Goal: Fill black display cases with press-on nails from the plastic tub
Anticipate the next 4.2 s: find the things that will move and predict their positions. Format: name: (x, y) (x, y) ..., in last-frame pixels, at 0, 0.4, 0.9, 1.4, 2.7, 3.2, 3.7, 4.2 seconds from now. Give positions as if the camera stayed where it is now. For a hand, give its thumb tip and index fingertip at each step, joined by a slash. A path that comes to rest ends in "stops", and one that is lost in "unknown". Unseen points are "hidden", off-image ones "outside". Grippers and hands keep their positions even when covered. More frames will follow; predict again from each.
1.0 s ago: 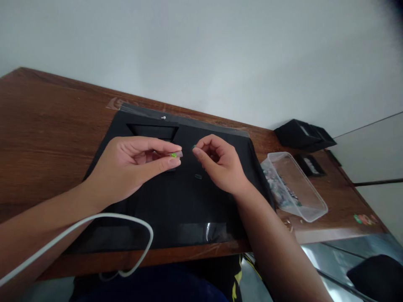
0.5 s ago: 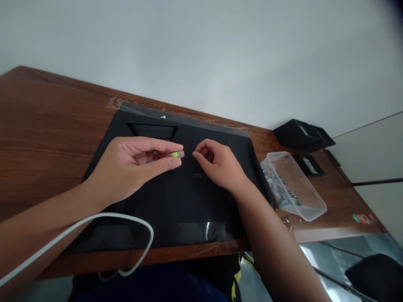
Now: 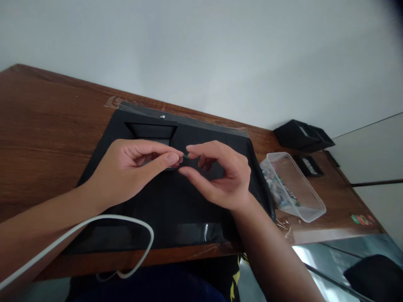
press-on nail with green flower: (179, 159) (182, 163) (181, 153) (182, 155) (174, 150) (175, 150) (177, 155) (179, 156)
left hand: (184, 156)/(181, 158) (181, 165)/(181, 162) (185, 158)/(174, 151) (180, 165)/(175, 151) (182, 161)/(167, 151) (180, 165)/(170, 148) (183, 169)/(174, 154) (182, 171)/(177, 155)
right hand: (182, 167)/(183, 155) (189, 164)/(177, 167) (186, 161)/(181, 156) (182, 159)/(177, 159) (181, 168)/(168, 153) (183, 165)/(178, 153) (185, 163)/(182, 160) (190, 157)/(183, 161)

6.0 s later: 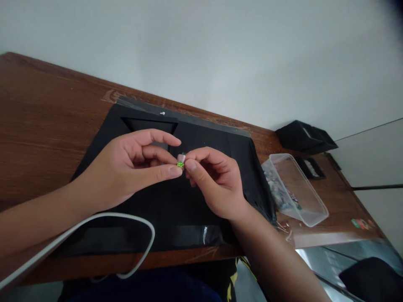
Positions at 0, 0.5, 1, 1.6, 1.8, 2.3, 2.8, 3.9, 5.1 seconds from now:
press-on nail with green flower: (181, 161) (181, 161) (180, 158) (182, 160) (182, 164) (182, 164) (182, 160) (181, 161) (171, 154)
left hand: (184, 170)/(176, 149) (185, 173)/(173, 152) (184, 168)/(173, 149) (183, 168)/(181, 141) (182, 171)/(182, 143) (183, 173)/(182, 148) (183, 166)/(179, 145) (182, 164)/(180, 147) (144, 150)/(146, 150)
right hand: (174, 164)/(180, 167) (173, 164)/(181, 167) (173, 161)/(178, 163) (175, 168)/(182, 167) (179, 169)/(183, 171) (176, 178)/(182, 168) (169, 186)/(183, 146) (168, 182)/(172, 157) (165, 163)/(164, 149)

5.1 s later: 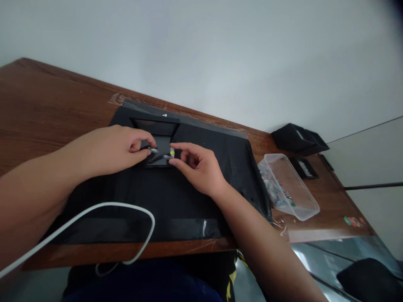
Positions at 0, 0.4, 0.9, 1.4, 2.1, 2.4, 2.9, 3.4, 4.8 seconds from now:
press-on nail with green flower: (173, 153) (172, 145) (168, 140) (171, 142) (166, 145) (167, 144) (166, 144) (167, 145) (164, 147)
left hand: (147, 149)/(148, 149) (150, 155)/(152, 152) (151, 155)/(147, 147) (152, 157)/(143, 156) (149, 162)/(137, 162) (146, 156)/(137, 153) (153, 151)/(149, 147) unknown
right hand: (167, 161)/(166, 148) (166, 152)/(167, 140) (166, 147)/(165, 136) (166, 148)/(167, 137) (161, 152)/(161, 140) (162, 152)/(162, 140) (162, 152)/(162, 141) (165, 151)/(163, 143) (162, 152)/(159, 144)

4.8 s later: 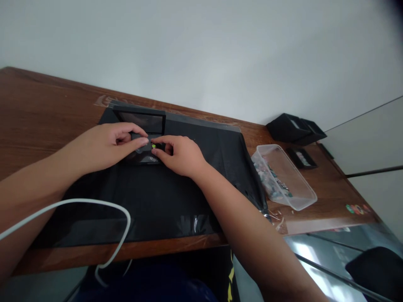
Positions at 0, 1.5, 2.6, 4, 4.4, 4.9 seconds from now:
press-on nail with green flower: (154, 146) (147, 150) (147, 148) (144, 144) stops
right hand: (151, 151)/(149, 143) (153, 150)/(153, 150) (156, 151)/(157, 148) (159, 147)/(159, 142) stops

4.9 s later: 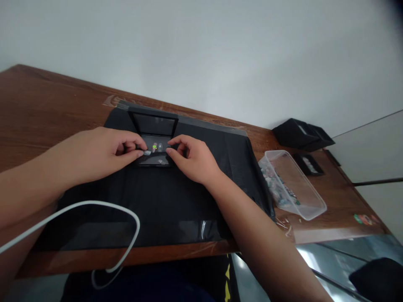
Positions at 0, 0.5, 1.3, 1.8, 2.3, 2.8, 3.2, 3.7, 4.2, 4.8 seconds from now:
pale blue-grey press-on nail: (147, 153) (146, 157) (152, 163) (152, 154) (152, 151) (152, 148) stops
mauve press-on nail with silver decoration: (160, 162) (160, 162) (160, 162) (162, 160) (168, 151) (172, 151) (172, 151) (171, 152) (168, 152) (165, 151)
left hand: (142, 152)/(141, 153) (144, 154)/(145, 153) (151, 166)/(143, 166) (151, 151)/(141, 154) (153, 146)/(144, 151) (149, 149)/(150, 148) (148, 148)/(149, 148) (149, 148)/(144, 152) stops
right hand: (166, 151)/(166, 148) (166, 152)/(166, 149) (164, 154)/(164, 151) (160, 163)/(161, 160) (169, 154)/(166, 147) (179, 153)/(166, 138) (183, 143)/(172, 130) (173, 156)/(172, 140) (176, 147)/(172, 135) (170, 156)/(165, 152)

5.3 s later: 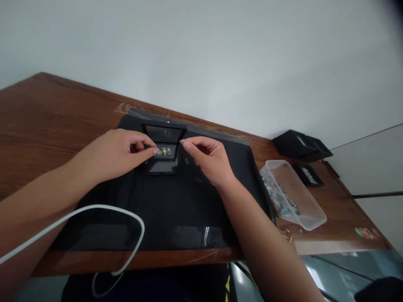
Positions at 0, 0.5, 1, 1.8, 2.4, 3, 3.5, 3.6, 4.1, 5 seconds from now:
mauve press-on nail with silver decoration: (181, 142) (176, 150) (173, 150) (173, 150) (169, 154) (174, 152) (174, 156) (172, 158) (171, 155) (171, 153)
left hand: (157, 149)/(153, 153) (175, 152)/(172, 149) (171, 151)/(179, 150) (169, 152)/(180, 146) (160, 154)/(158, 150) (159, 153)/(153, 157) (159, 152)/(146, 160) (159, 152)/(146, 160) (156, 154)/(147, 160) (154, 154)/(151, 149)
right hand: (178, 142)/(178, 145) (173, 149)/(183, 166) (172, 149)/(177, 162) (162, 154)/(169, 157) (168, 154)/(174, 156) (177, 153)/(177, 159) (180, 161)/(173, 160) (178, 164)/(172, 163) (170, 160)/(170, 156) (194, 162)/(190, 157)

